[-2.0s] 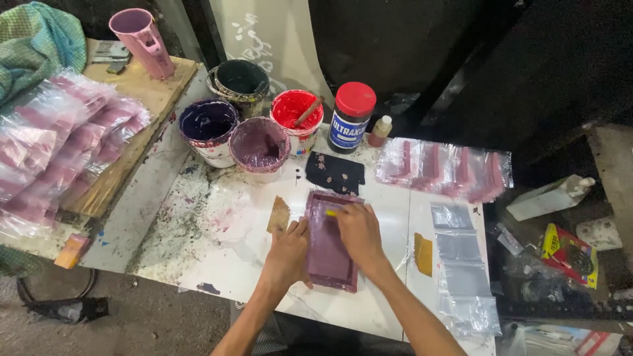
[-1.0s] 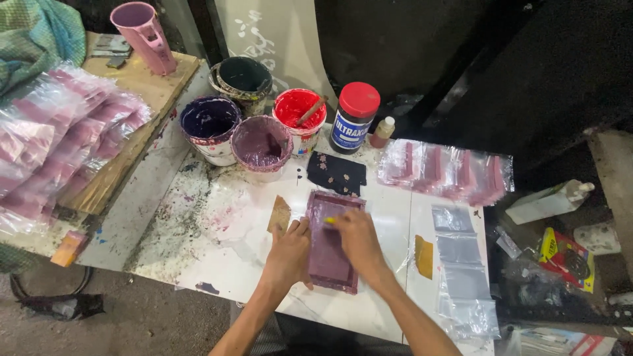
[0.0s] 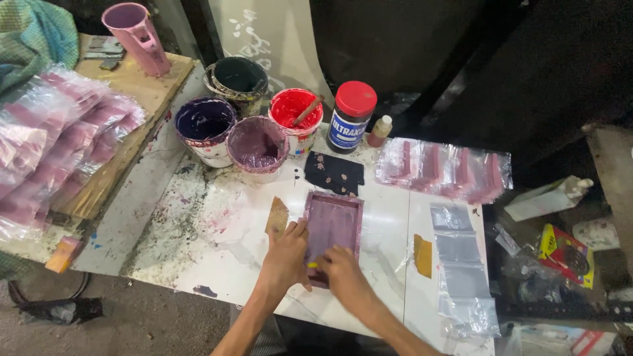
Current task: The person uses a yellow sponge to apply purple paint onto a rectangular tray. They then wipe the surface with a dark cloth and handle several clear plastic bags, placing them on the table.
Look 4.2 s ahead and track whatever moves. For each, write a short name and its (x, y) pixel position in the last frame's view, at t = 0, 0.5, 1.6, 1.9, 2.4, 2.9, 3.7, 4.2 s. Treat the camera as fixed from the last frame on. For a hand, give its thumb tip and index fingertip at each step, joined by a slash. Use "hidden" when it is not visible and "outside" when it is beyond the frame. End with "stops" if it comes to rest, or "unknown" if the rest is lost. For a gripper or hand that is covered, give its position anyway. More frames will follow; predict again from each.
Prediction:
small yellow sponge squeegee: (315, 265) (332, 215) (324, 265) (332, 237) (334, 209) (323, 264) (341, 217) (333, 198)
right hand: (321, 270)/(319, 270) (333, 219)/(335, 225) (333, 272)/(324, 265) (344, 246)/(326, 238) (340, 209)/(332, 209) (326, 273)/(321, 262) (344, 219)/(339, 207) (337, 203)/(330, 191)

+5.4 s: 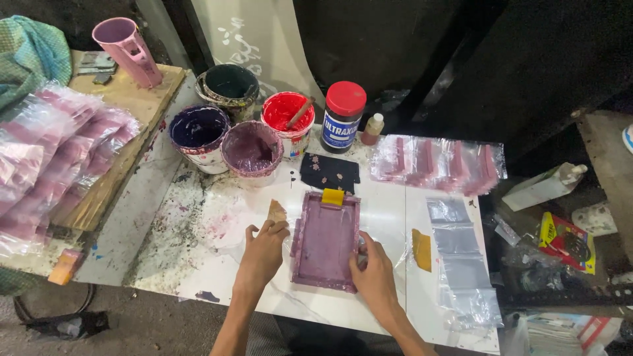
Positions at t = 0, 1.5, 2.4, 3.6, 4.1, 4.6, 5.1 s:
small yellow sponge squeegee: (332, 197) (332, 197) (329, 195) (323, 269) (333, 196) stops
left hand: (266, 247)/(288, 237) (268, 247)/(283, 248) (313, 290)/(303, 237) (309, 290)/(301, 240) (311, 292)/(302, 242) (325, 279)/(303, 234) (269, 252)/(284, 243)
right hand: (350, 256)/(359, 231) (350, 254)/(359, 229) (333, 195)/(330, 188) (328, 274)/(321, 270) (337, 198)/(332, 190) (337, 199)/(331, 182) (350, 251)/(359, 233)

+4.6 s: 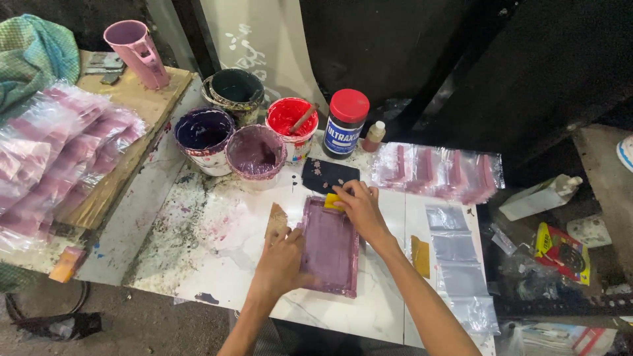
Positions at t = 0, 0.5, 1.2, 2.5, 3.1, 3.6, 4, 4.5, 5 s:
small yellow sponge squeegee: (333, 202) (336, 202) (336, 202) (336, 202) (336, 202) (336, 202) (336, 202) (336, 202) (360, 206)
purple rectangular screen-printing tray: (329, 246) (328, 246) (327, 246) (327, 245) (327, 245) (328, 245) (328, 244) (328, 244) (356, 248)
left hand: (325, 284)/(304, 238) (270, 256)/(285, 247) (268, 254)/(281, 255) (267, 261)/(284, 260) (266, 261)/(284, 260) (267, 261)/(283, 260) (267, 262)/(284, 259) (265, 262)/(285, 259) (267, 250)/(290, 234)
right hand: (338, 204)/(333, 188) (350, 257)/(359, 239) (348, 263)/(358, 238) (348, 261)/(357, 239) (351, 261)/(357, 238) (350, 261)/(357, 238) (351, 260)/(358, 239) (353, 257)/(358, 238) (378, 262)/(384, 240)

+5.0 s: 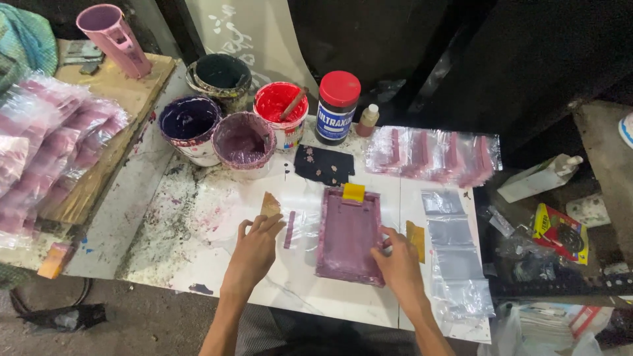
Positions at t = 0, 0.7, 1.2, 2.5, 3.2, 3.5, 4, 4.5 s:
left hand: (260, 240)/(283, 224) (261, 239)/(280, 222) (262, 237)/(280, 221) (331, 283)/(327, 231) (331, 282)/(327, 233) (331, 283)/(325, 228) (333, 284)/(329, 234) (335, 284)/(330, 237)
right hand: (372, 249)/(378, 227) (381, 258)/(386, 234) (381, 258)/(385, 234) (387, 251)/(389, 236) (385, 252)/(385, 235) (394, 243)/(391, 232) (386, 212)/(384, 200) (363, 204)/(359, 200)

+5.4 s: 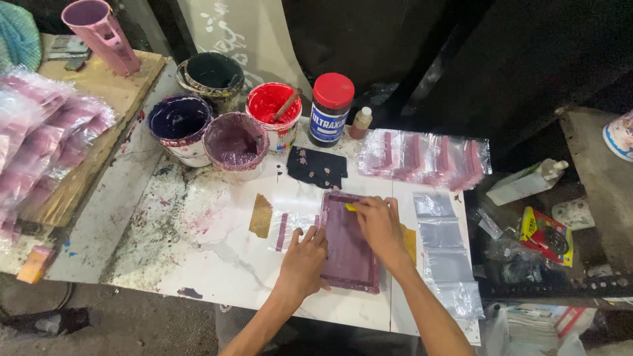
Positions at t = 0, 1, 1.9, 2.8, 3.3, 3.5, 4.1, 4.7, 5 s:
small yellow sponge squeegee: (354, 207) (349, 208) (354, 213) (346, 263) (348, 275) (357, 250) (352, 199) (348, 223) (346, 258)
right hand: (360, 213)/(351, 206) (359, 215)/(346, 210) (361, 216)/(355, 219) (358, 270)/(344, 263) (368, 279)/(346, 276) (386, 259)/(357, 252) (357, 201)/(351, 200) (362, 229)/(346, 221) (359, 267)/(344, 256)

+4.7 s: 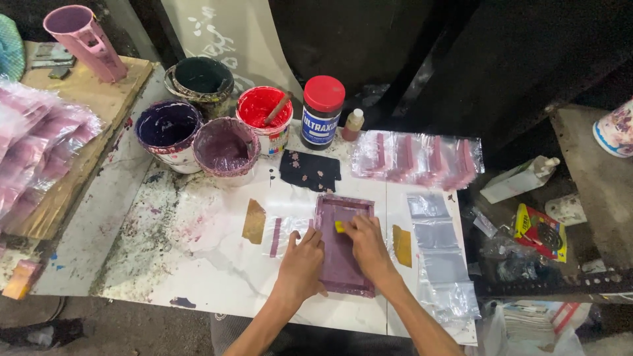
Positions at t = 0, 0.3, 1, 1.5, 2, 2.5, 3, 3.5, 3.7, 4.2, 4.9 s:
small yellow sponge squeegee: (342, 226) (341, 262) (358, 218) (347, 203) stops
left hand: (328, 294)/(317, 252) (327, 292)/(318, 253) (324, 295)/(319, 253) (330, 293)/(319, 251) (328, 294)/(319, 251) (286, 256)/(296, 249) (287, 257)/(294, 255) stops
right hand: (357, 232)/(340, 224) (354, 270)/(339, 259) (361, 219)/(353, 215) (350, 206)/(344, 196) (352, 205)/(346, 190) (374, 256)/(378, 239) (368, 265)/(374, 244) (367, 267)/(373, 244) (366, 266)/(374, 242) (367, 265)/(374, 242) (369, 262)/(375, 239)

